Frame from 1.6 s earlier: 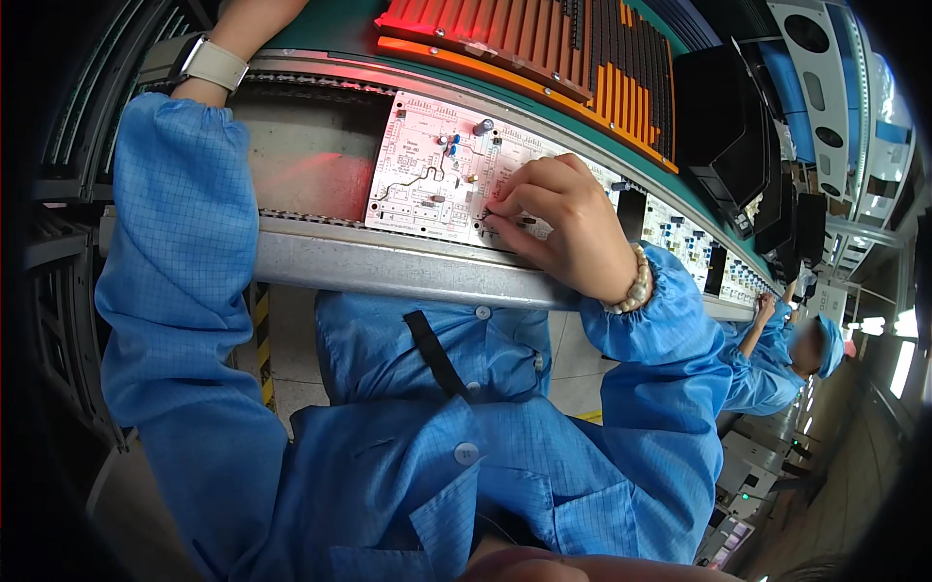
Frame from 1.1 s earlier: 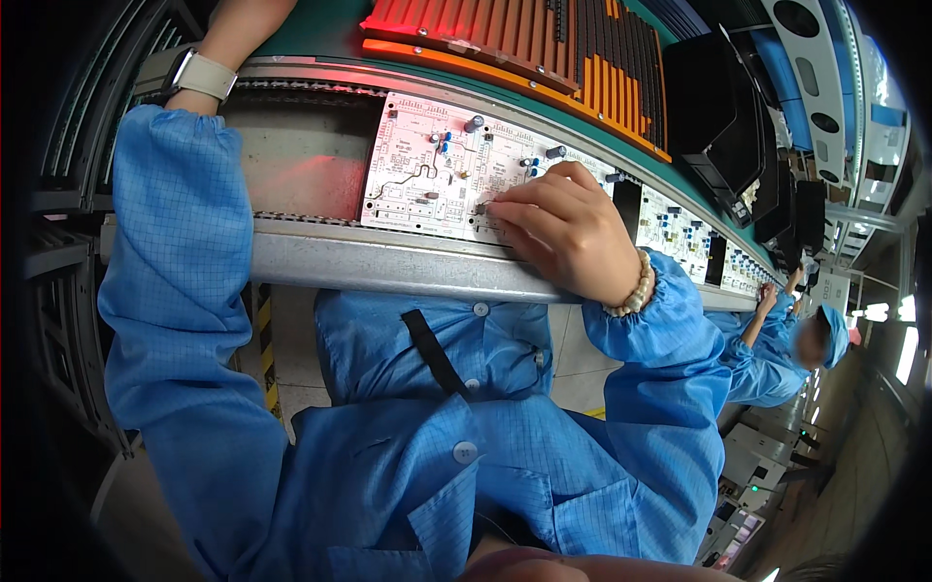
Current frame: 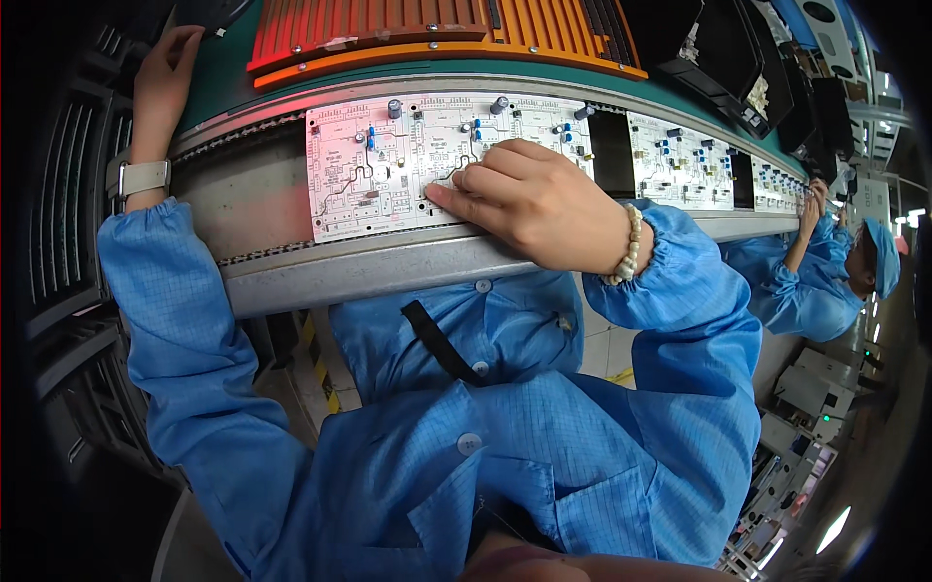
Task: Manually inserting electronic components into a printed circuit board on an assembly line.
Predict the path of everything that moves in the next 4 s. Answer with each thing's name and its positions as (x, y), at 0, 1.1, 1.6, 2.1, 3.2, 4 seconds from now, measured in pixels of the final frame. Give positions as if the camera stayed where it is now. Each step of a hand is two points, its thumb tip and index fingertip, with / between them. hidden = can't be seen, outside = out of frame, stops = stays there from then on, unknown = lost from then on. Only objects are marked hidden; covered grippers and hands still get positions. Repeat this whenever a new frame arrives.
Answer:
small white connector: hidden (449, 100) (547, 143) (561, 144) (584, 115) (584, 115)
long white connector: hidden hidden hidden hidden (637, 156) (590, 187)
left hand: (195, 37)/(198, 28) (389, 116)/(396, 97) (492, 154)/(496, 141) (491, 151)/(498, 137) (192, 52)/(187, 53) (176, 52)/(180, 45)
right hand: (481, 208)/(423, 183) (643, 25)/(643, 20) (655, 21)/(647, 19) (656, 27)/(653, 34) (581, 170)/(584, 155) (550, 207)/(561, 195)

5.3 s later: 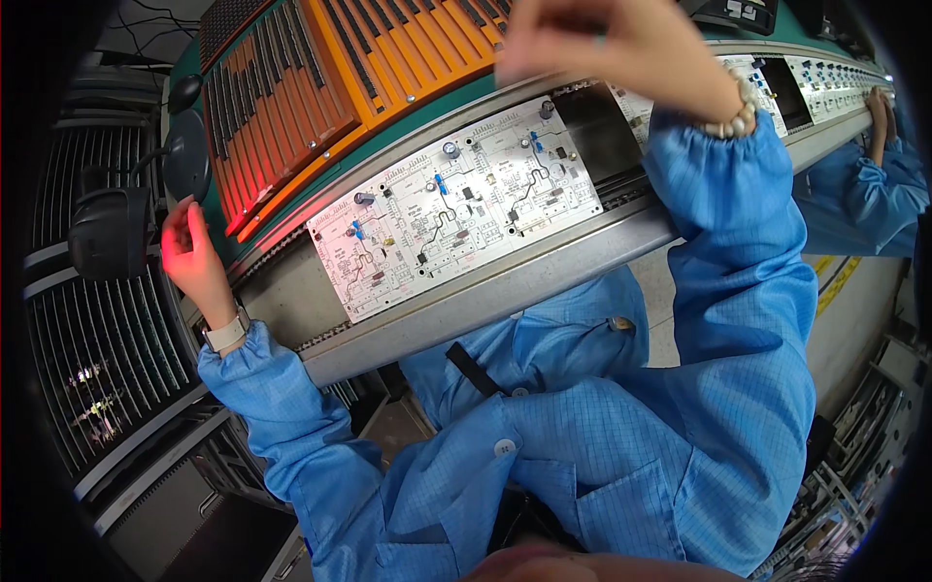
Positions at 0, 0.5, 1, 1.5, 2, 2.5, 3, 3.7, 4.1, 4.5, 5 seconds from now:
small white connector: hidden (234, 178) (402, 214) (410, 213) (424, 211) hidden hidden hidden hidden hidden hidden
left hand: (191, 208)/(188, 196) (231, 185)/(228, 164) (396, 225)/(390, 208) (403, 224)/(400, 210) (414, 224)/(415, 201) (255, 165)/(254, 157) (275, 149)/(274, 138) (308, 118)/(332, 66) (327, 112)/(343, 72) (356, 98)/(367, 81) (371, 81)/(375, 80)
right hand: (507, 86)/(511, 62) outside outside outside outside (489, 256)/(480, 245) (491, 258)/(482, 240) (446, 104)/(437, 84) (420, 79)/(412, 71) (428, 73)/(419, 75) (435, 75)/(420, 77)

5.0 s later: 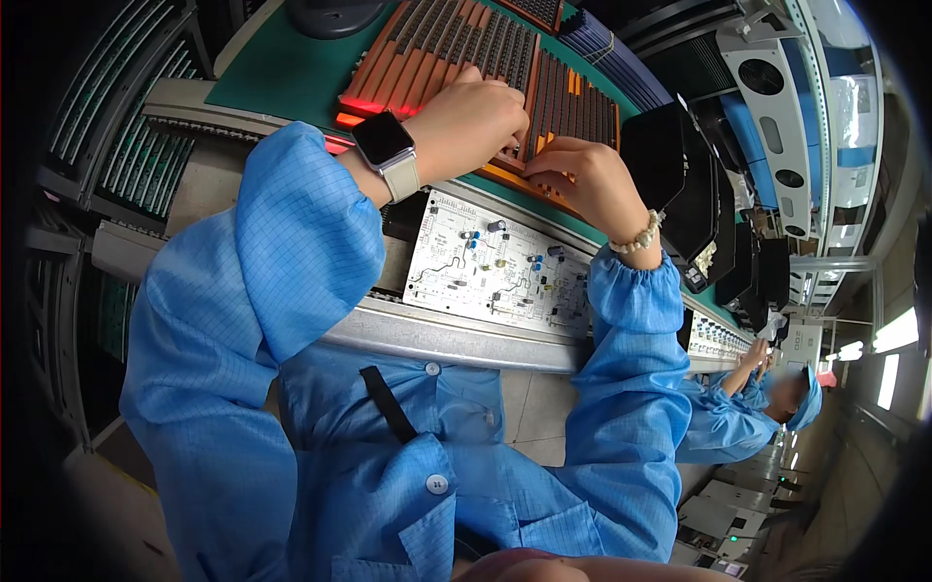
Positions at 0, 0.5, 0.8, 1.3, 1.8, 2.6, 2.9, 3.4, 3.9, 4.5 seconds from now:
left hand: (508, 142)/(505, 141) (507, 142)/(503, 144) (507, 187)/(510, 178) (465, 265)/(468, 257) (448, 266)/(457, 254) (462, 267)/(479, 251) (464, 263)/(485, 252) (466, 264)/(481, 252) (470, 267)/(482, 255) (473, 269)/(485, 261)
right hand: (539, 181)/(532, 173) (545, 177)/(535, 168) (532, 248)/(523, 239) (523, 265)/(514, 254) (524, 267)/(514, 254) (512, 262)/(518, 249) stops

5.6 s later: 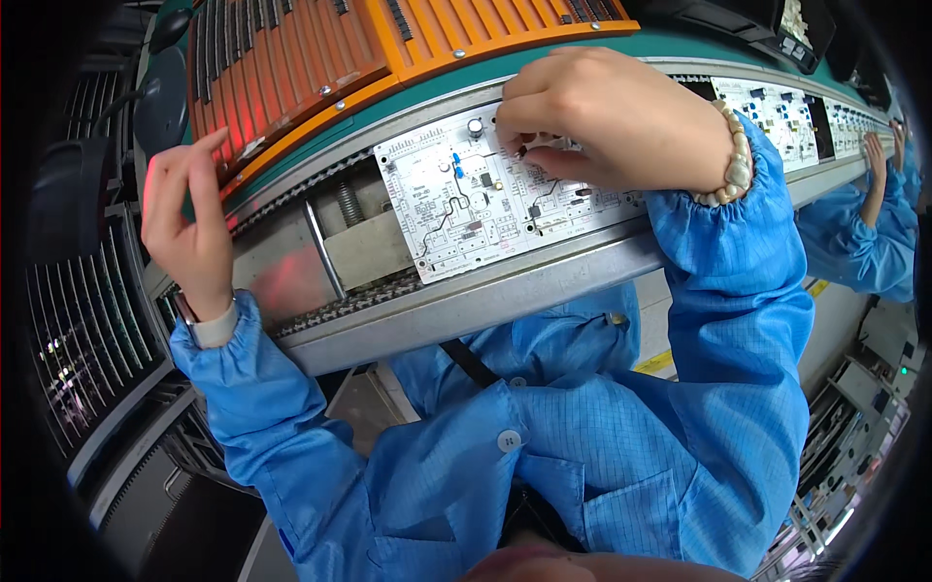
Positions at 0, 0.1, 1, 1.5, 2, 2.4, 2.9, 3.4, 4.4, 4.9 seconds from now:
small black chip: (521, 150) (511, 145) (494, 205) (453, 234) (454, 228) (459, 224) (462, 226) (467, 226) (476, 226) (476, 226)
left hand: (203, 152)/(215, 134) (186, 155)/(197, 138) (216, 116)/(214, 95) (215, 119)/(210, 112) (213, 122)/(208, 113) (213, 120)/(206, 118) (208, 122)/(197, 124) (195, 122)/(183, 127) (179, 127)/(181, 109) (177, 143)/(167, 125)
right hand: (540, 153)/(521, 136) (533, 148)/(515, 134) (539, 190)/(510, 185) (493, 225)/(468, 214) (487, 222)/(471, 209) (493, 219)/(480, 207) (510, 211)/(475, 213) (517, 210)/(483, 209) unknown

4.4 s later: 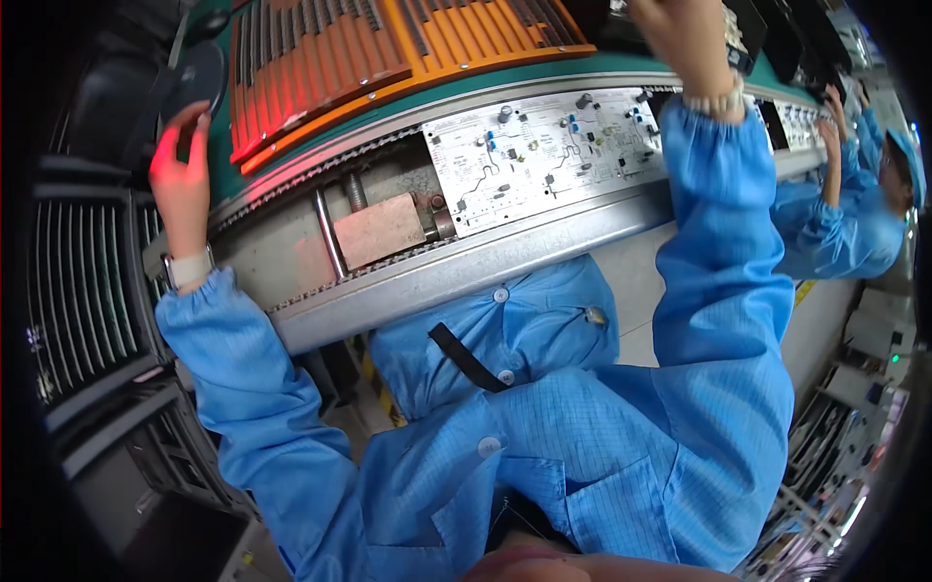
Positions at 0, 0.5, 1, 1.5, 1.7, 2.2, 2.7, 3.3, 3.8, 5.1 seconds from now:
small white connector: hidden (219, 111) (408, 169) (420, 172) (432, 174) (434, 173) (435, 176) (441, 172) hidden (476, 161)
left hand: (204, 120)/(207, 106) (213, 120)/(206, 104) (402, 177)/(406, 157) (410, 180)/(417, 164) (424, 182)/(425, 167) (424, 182)/(429, 166) (422, 185)/(426, 167) (436, 187)/(441, 163) (461, 206)/(452, 160) (464, 181)/(462, 138)
right hand: outside (571, 1)/outside outside outside outside outside outside outside (494, 214)/(489, 199) (524, 209)/(524, 191)

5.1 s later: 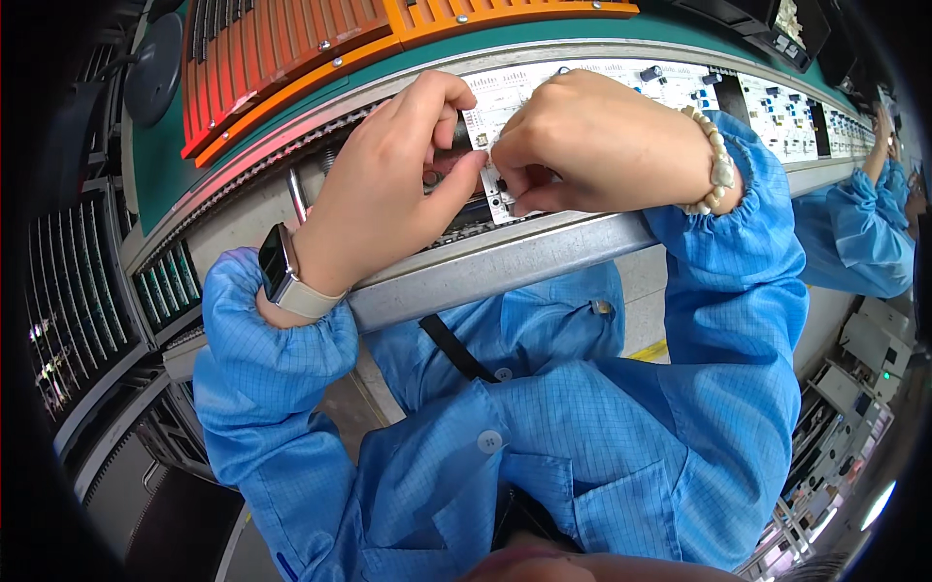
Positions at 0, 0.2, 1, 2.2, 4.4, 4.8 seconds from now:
green and white circuit board: hidden hidden hidden hidden (331, 324) (326, 426)
left hand: (467, 162)/(467, 110) (467, 155)/(467, 101) (313, 254)/(298, 261) (205, 378)/(202, 367) (343, 341)/(343, 334) (316, 438)/(307, 420)
right hand: (538, 195)/(540, 175) (535, 227)/(556, 172) (514, 359)/(535, 330) (411, 376)/(431, 351) (499, 297)/(522, 301) (473, 324)/(488, 321)

